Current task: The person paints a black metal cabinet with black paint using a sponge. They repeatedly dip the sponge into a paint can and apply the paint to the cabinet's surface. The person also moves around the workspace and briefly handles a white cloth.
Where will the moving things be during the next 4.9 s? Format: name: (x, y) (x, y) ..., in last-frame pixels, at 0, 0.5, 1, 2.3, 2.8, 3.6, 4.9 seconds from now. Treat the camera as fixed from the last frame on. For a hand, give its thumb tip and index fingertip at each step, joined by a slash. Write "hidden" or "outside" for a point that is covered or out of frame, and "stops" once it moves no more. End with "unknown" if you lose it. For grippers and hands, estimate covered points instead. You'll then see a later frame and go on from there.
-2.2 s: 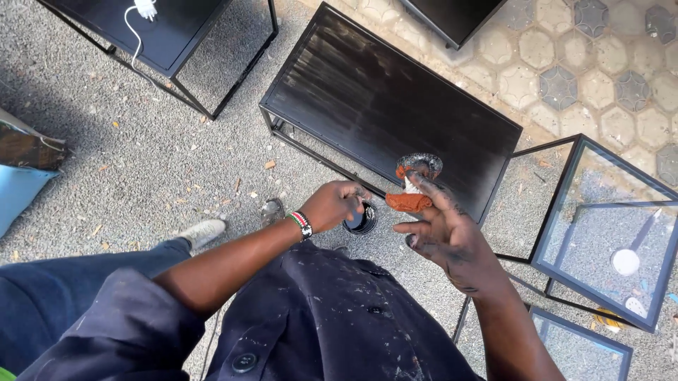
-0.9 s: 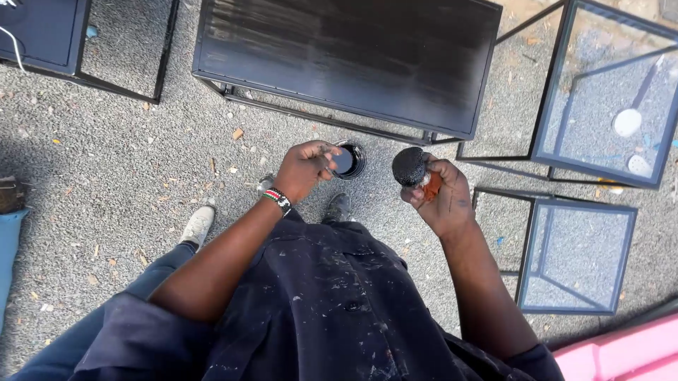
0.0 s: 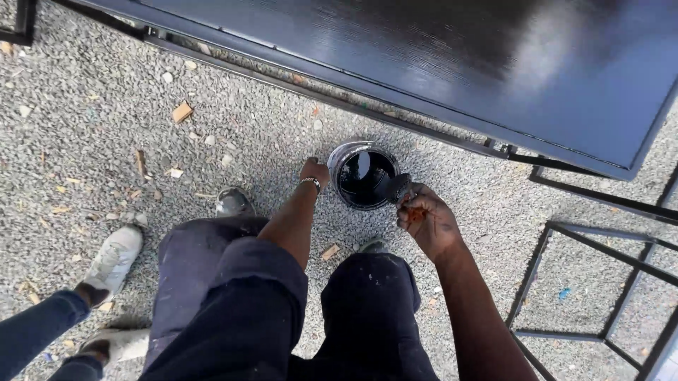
paint-soaked orange sponge: (402, 195) (421, 210) (662, 350) hidden hidden hidden hidden
can of black paint: (364, 177) (367, 182) (388, 282) hidden hidden hidden hidden
left hand: (323, 165)/(317, 157) (338, 181)/(341, 177) (277, 283)/(291, 206) unknown
right hand: (408, 205)/(410, 191) (429, 223)/(428, 204) outside/(657, 370) unknown

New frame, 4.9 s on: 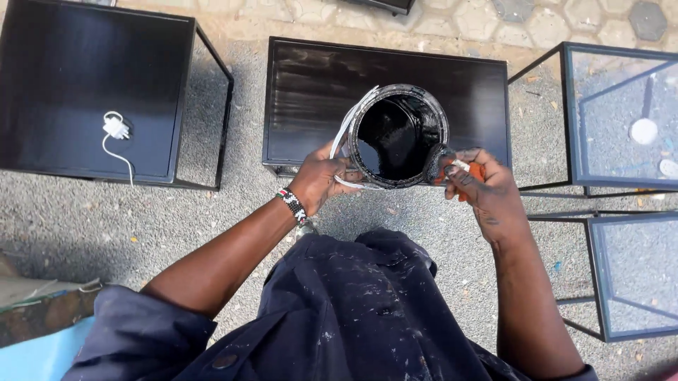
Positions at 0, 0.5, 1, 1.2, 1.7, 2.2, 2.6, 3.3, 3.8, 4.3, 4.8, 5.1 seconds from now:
paint-soaked orange sponge: (449, 167) (422, 172) (461, 168) (460, 166) (469, 147) (477, 144) (467, 136) (464, 131) (461, 126) (461, 123) (430, 125) (419, 132)
can of black paint: (397, 137) (391, 164) (411, 157) (421, 153) (432, 142) (438, 136) (437, 134) (432, 136) (434, 137) (436, 129) (442, 124) (449, 128)
left hand: (348, 170)/(343, 140) (341, 194)/(340, 164) (358, 190)/(354, 160) (367, 186)/(363, 155) (384, 175)/(377, 148) (392, 171)/(382, 145) (393, 173)/(381, 146) (388, 174)/(380, 146) (386, 175)/(381, 147) (389, 166)/(383, 138) (395, 163)/(387, 130) (398, 167)/(392, 133)
right hand: (451, 168)/(452, 160) (429, 178)/(431, 169) (457, 167)/(463, 161) (461, 166)/(464, 160) (482, 141)/(482, 131) (487, 137)/(485, 129) (482, 129)/(477, 121) (475, 121)/(470, 115) (470, 118)/(466, 112) (468, 116)/(466, 111) (432, 128)/(432, 119) (425, 139)/(423, 131)

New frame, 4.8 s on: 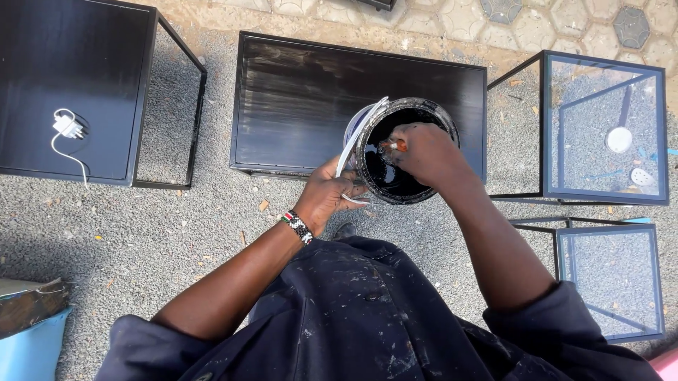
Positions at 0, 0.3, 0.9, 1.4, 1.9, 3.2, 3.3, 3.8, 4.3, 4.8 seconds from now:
paint-soaked orange sponge: (392, 148) (385, 150) (391, 168) (377, 173) (382, 173) (388, 166) (388, 166) (396, 179) (393, 184) (378, 188)
can of black paint: (403, 149) (409, 154) (403, 158) (394, 158) (394, 159) (407, 167) (407, 166) (397, 165) (393, 172) (369, 173)
left hand: (351, 189)/(348, 151) (354, 194)/(353, 154) (350, 196)/(349, 156) (350, 197)/(346, 159) (351, 198)/(348, 159) (354, 202)/(357, 165) (354, 202)/(356, 164) (357, 201)/(354, 157) (350, 205)/(350, 161) (327, 207)/(334, 161)
right hand: (393, 152)/(394, 141) (389, 159)/(389, 149) (395, 154)/(393, 156) (386, 160)/(382, 163) (389, 162)/(392, 166) (395, 172)/(394, 161) (395, 173)/(393, 163) (400, 176)/(396, 165) (397, 173)/(386, 166) (376, 167)/(388, 173)

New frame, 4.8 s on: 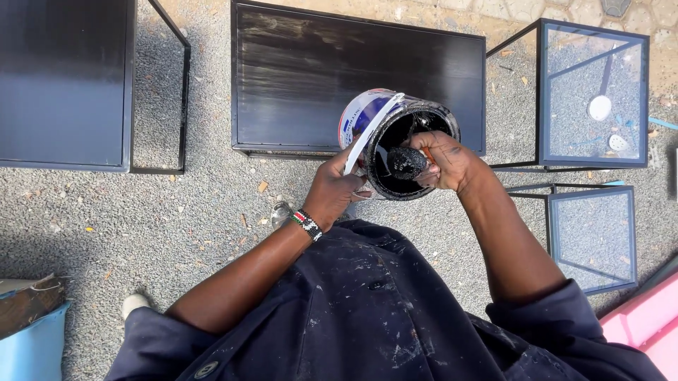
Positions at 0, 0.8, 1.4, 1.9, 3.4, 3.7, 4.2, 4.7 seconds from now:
paint-soaked orange sponge: (409, 162) (375, 177) (375, 177) (376, 189) (391, 210) (373, 206) (391, 195) (372, 98)
can of black paint: (404, 146) (378, 160) (378, 164) (386, 163) (388, 200) (364, 194) (360, 188) (360, 188)
left hand: (363, 182)/(364, 136) (330, 192)/(334, 151) (331, 192)/(336, 154) (339, 191)/(340, 153) (358, 205)/(363, 190) (344, 201)/(342, 188) (337, 216)/(338, 206) (316, 115)/(322, 112)
right hand: (407, 140)/(418, 146) (379, 168)/(384, 171) (383, 168)/(386, 175) (384, 187)/(379, 180) (392, 206)/(392, 207) (382, 207)/(377, 202) (395, 193)/(391, 190) (380, 95)/(369, 94)

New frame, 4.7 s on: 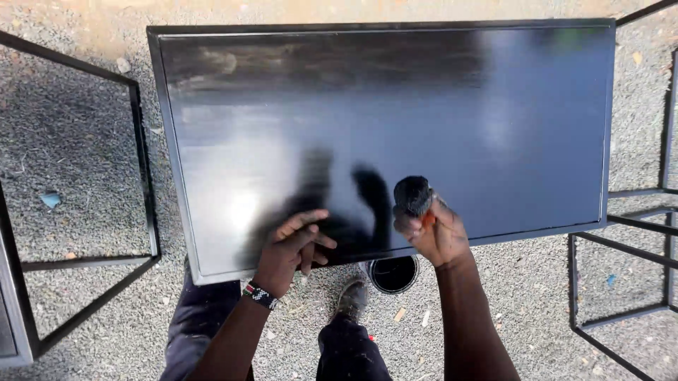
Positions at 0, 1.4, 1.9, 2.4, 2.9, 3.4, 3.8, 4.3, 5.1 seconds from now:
paint-soaked orange sponge: (414, 198) (465, 60) (352, 66) (249, 76) (297, 103) (449, 67) (318, 58) (144, 64) (294, 71)
left hand: (315, 232)/(326, 215) (147, 24)/(166, 36) (152, 12)/(165, 61) (188, 18)/(198, 61) (209, 42)/(215, 78) (209, 43)/(204, 83) (125, 27)/(127, 73) (17, 36)/(27, 76) outside
right hand: (430, 189)/(409, 192) (469, 62)/(469, 52) (354, 57)/(352, 57) (240, 85)/(243, 77) (313, 100)/(316, 102) (456, 73)/(461, 73) (314, 58)/(319, 59) (134, 62)/(142, 58) (297, 75)/(295, 69)

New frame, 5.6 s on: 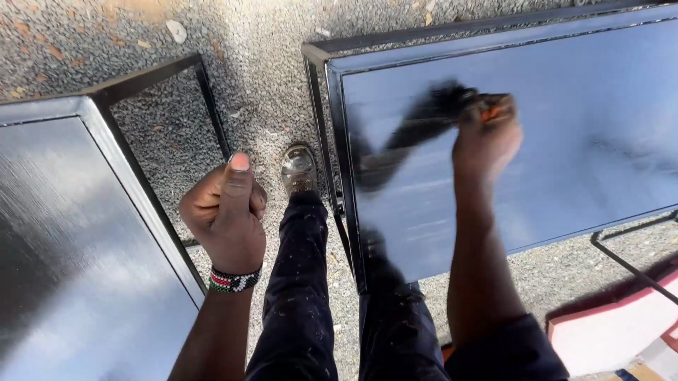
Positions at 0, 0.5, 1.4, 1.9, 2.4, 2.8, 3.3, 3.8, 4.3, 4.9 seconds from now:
paint-soaked orange sponge: (477, 108) (399, 221) (502, 280) (461, 274) (459, 277) (461, 290) (430, 283) (420, 248) (405, 228) (413, 248)
can of black paint: hidden hidden (501, 243) (466, 220) (473, 227) (460, 241) (426, 248) stops
left hand: (241, 158)/(261, 207) (349, 228)/(360, 262) (442, 247)/(435, 251) (429, 218)/(432, 197) (436, 232)/(433, 211) (423, 248)/(419, 221) (398, 254)/(390, 234) (401, 297)/(387, 276) (406, 285)/(397, 264) (406, 280)/(398, 264)
right hand: (469, 112)/(480, 114) (392, 222)/(404, 208) (505, 283)/(503, 284) (464, 280)/(463, 276) (463, 283)/(461, 278) (465, 298)/(464, 290) (433, 288)/(432, 281) (418, 245)/(417, 245) (404, 228)/(401, 231) (421, 251)/(424, 251)

